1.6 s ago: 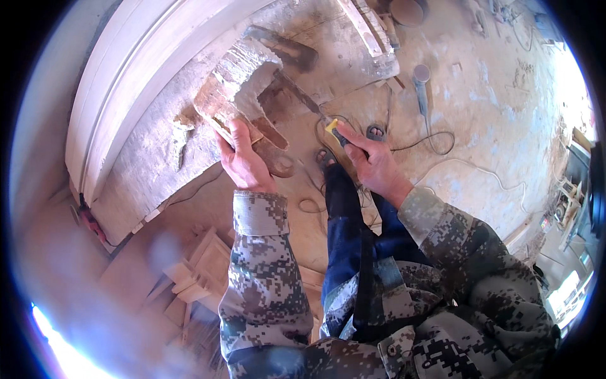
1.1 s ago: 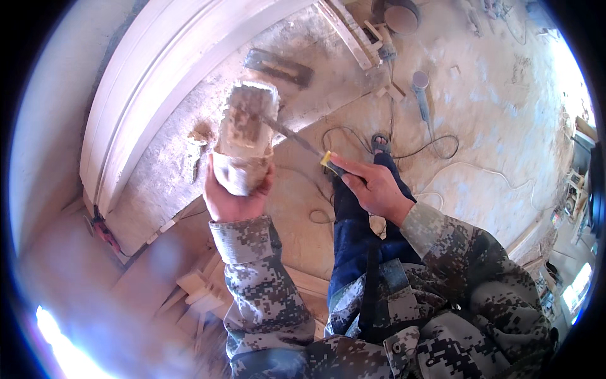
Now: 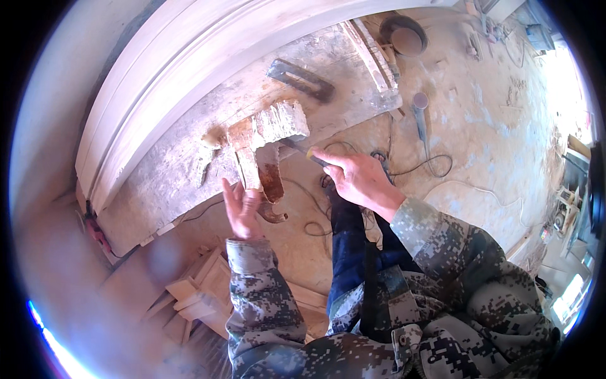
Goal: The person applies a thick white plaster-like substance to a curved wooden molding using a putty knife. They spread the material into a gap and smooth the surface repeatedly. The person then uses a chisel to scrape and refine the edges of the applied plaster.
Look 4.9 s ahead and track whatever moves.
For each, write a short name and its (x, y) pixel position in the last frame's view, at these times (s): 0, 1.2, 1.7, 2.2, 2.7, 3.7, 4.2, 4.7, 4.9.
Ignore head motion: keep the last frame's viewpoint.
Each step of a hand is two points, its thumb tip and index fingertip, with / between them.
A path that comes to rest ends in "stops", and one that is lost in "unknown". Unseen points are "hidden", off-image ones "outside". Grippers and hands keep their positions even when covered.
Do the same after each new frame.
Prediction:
cut-open crusty plastic jug: (263, 142) (258, 135) (269, 138) (273, 114) (270, 121) (269, 117) (265, 120) (274, 115) (274, 116)
chisel with yellow and black handle: (311, 154) (318, 156) (317, 146) (322, 131) (347, 150) (348, 147) (352, 148) (352, 141) (350, 146)
left hand: (249, 190)/(223, 179) (209, 104)/(211, 103) (227, 90)/(202, 94) (253, 85)/(238, 89) (247, 101)/(229, 105) (248, 97)/(234, 105) (244, 99)/(234, 102) (252, 92)/(239, 97) (256, 91)/(240, 97)
right hand: (330, 169)/(316, 153) (347, 173)/(335, 153) (347, 161)/(334, 144) (352, 148)/(337, 132) (378, 167)/(361, 147) (379, 162)/(361, 144) (383, 167)/(370, 148) (386, 149)/(365, 141) (384, 157)/(364, 144)

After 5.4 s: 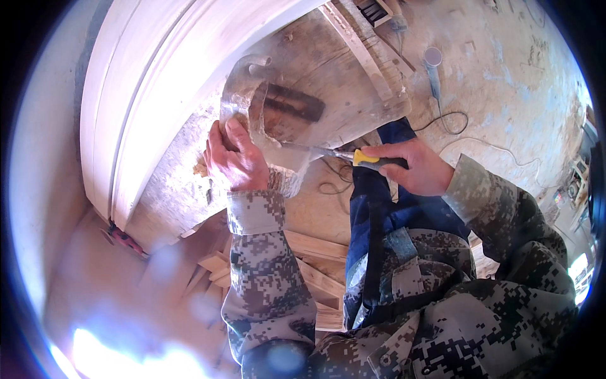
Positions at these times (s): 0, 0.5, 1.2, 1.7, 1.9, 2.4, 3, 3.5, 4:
cut-open crusty plastic jug: (260, 135) (278, 141) (274, 140) (268, 139) (274, 134) (278, 135) (261, 139) (277, 138) (286, 130)
chisel with yellow and black handle: (350, 156) (355, 143) (352, 152) (334, 171) (333, 185) (330, 197) (325, 199) (326, 198) (317, 187)
left hand: (232, 122)/(218, 122) (254, 131)/(248, 118) (242, 122)/(244, 113) (237, 115)/(231, 117) (241, 114)/(237, 120) (245, 117)/(241, 123) (228, 118)/(231, 128) (240, 123)/(242, 126) (246, 120)/(244, 123)
right hand: (385, 171)/(366, 151) (393, 158)/(372, 139) (384, 166)/(366, 149) (369, 185)/(351, 167) (362, 206)/(346, 179) (354, 219)/(341, 193) (344, 222)/(331, 193) (344, 221)/(332, 192) (337, 223)/(322, 190)

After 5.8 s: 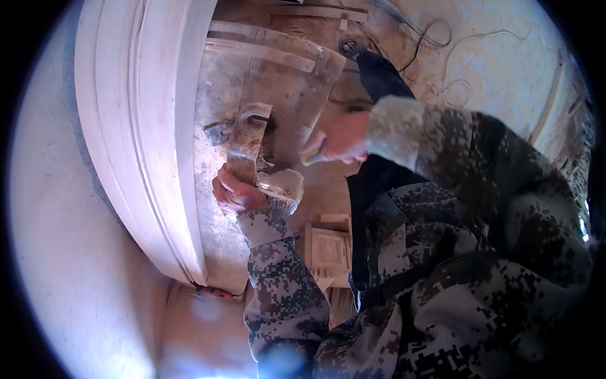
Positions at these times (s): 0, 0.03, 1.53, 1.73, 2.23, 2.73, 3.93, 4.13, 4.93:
cut-open crusty plastic jug: (258, 163) (258, 162) (251, 169) (250, 171) (257, 174) (258, 180) (269, 174) (273, 168) (268, 176)
chisel with yellow and black handle: (305, 159) (302, 156) (300, 151) (302, 157) (309, 154) (307, 148) (309, 152) (315, 139) (340, 158)
left hand: (221, 168)/(228, 164) (222, 167)/(229, 163) (209, 172)/(227, 168) (211, 173)/(228, 175) (212, 173)/(232, 171) (210, 184)/(234, 177) (218, 174)/(237, 171) (221, 168)/(242, 162) (214, 173)/(241, 170)
right hand: (327, 160)/(303, 154) (325, 154)/(300, 150) (316, 153)/(325, 141) (320, 162)/(327, 150) (342, 149)/(334, 145) (333, 136)/(328, 132) (339, 147)/(319, 141) (343, 132)/(331, 124) (371, 154)/(365, 146)

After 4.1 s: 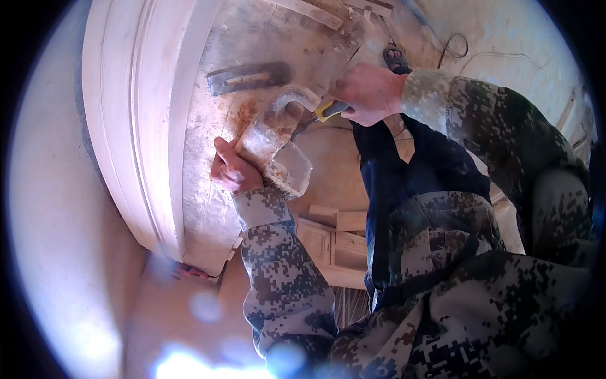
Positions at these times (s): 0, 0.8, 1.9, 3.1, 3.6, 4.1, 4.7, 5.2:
cut-open crusty plastic jug: (273, 144) (267, 153) (282, 147) (268, 126) (263, 118) (257, 128) (264, 127) (273, 133)
chisel with yellow and black handle: (320, 115) (347, 136) (342, 154) (313, 144) (318, 149) (303, 150) (308, 156) (313, 161)
left hand: (216, 141)/(239, 138) (207, 147)/(237, 146) (252, 165)/(221, 162) (231, 129)/(224, 120) (223, 131)/(224, 118) (215, 136)/(217, 123) (223, 141)/(223, 126) (233, 141)/(232, 125)
right hand: (351, 109)/(337, 100) (379, 134)/(373, 125) (359, 177)/(331, 157) (354, 162)/(332, 148) (353, 165)/(325, 146) (336, 160)/(313, 148) (340, 170)/(324, 163) (350, 177)/(323, 160)

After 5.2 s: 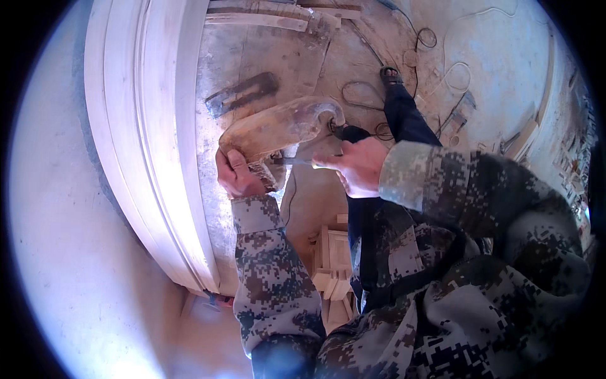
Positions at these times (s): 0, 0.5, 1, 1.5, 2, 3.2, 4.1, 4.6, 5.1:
cut-open crusty plastic jug: (267, 138) (257, 143) (248, 142) (253, 134) (261, 135) (257, 142) (234, 132) (237, 118) (243, 124)
chisel with yellow and black handle: (309, 162) (307, 152) (305, 166) (310, 163) (305, 176) (304, 157) (254, 71) (254, 94) (254, 94)
left hand: (228, 147)/(230, 135) (213, 153)/(218, 140) (205, 151)/(214, 138) (213, 144)/(220, 132) (223, 148)/(225, 136) (210, 148)/(218, 136) (196, 157)/(200, 139) (202, 146)/(196, 140) (228, 137)/(194, 137)
right hand: (348, 175)/(319, 161) (332, 150)/(303, 147) (341, 169)/(308, 156) (348, 171)/(321, 157) (337, 190)/(314, 172) (332, 156)/(307, 149) (291, 70)/(277, 45) (252, 147)/(256, 139) (263, 155)/(268, 152)

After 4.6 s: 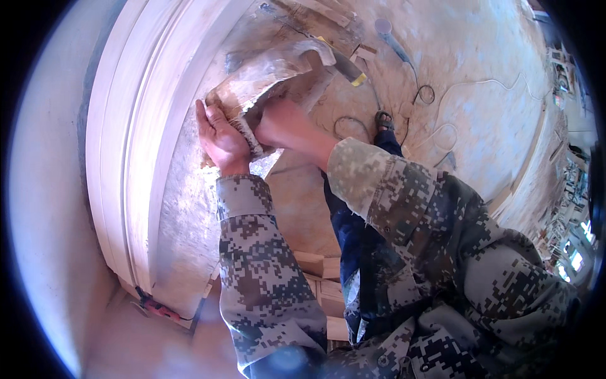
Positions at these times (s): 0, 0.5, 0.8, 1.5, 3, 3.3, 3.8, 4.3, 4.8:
cut-open crusty plastic jug: (256, 90) (269, 93) (266, 99) (272, 85) (239, 143) (229, 156) (237, 163) (228, 138) (222, 141)
whitish chunk of dried plaster: hidden (285, 111) (264, 128) (290, 119) (264, 132) (262, 144) (268, 132) (247, 162) (252, 134)
left hand: (207, 103)/(197, 99) (252, 98)/(203, 90) (242, 101)/(200, 95) (241, 103)/(212, 95) (235, 152)/(235, 154) (179, 128)/(182, 138) (242, 195)/(224, 186) (237, 158)/(233, 150) (224, 172)/(226, 142)
right hand: (259, 127)/(264, 122) (266, 142)/(271, 141) (265, 145)/(272, 147) (290, 133)/(291, 145) (273, 145)/(276, 142) (272, 150)/(276, 145) (281, 135)/(276, 137) (260, 159)/(264, 158) (257, 122)/(252, 128)

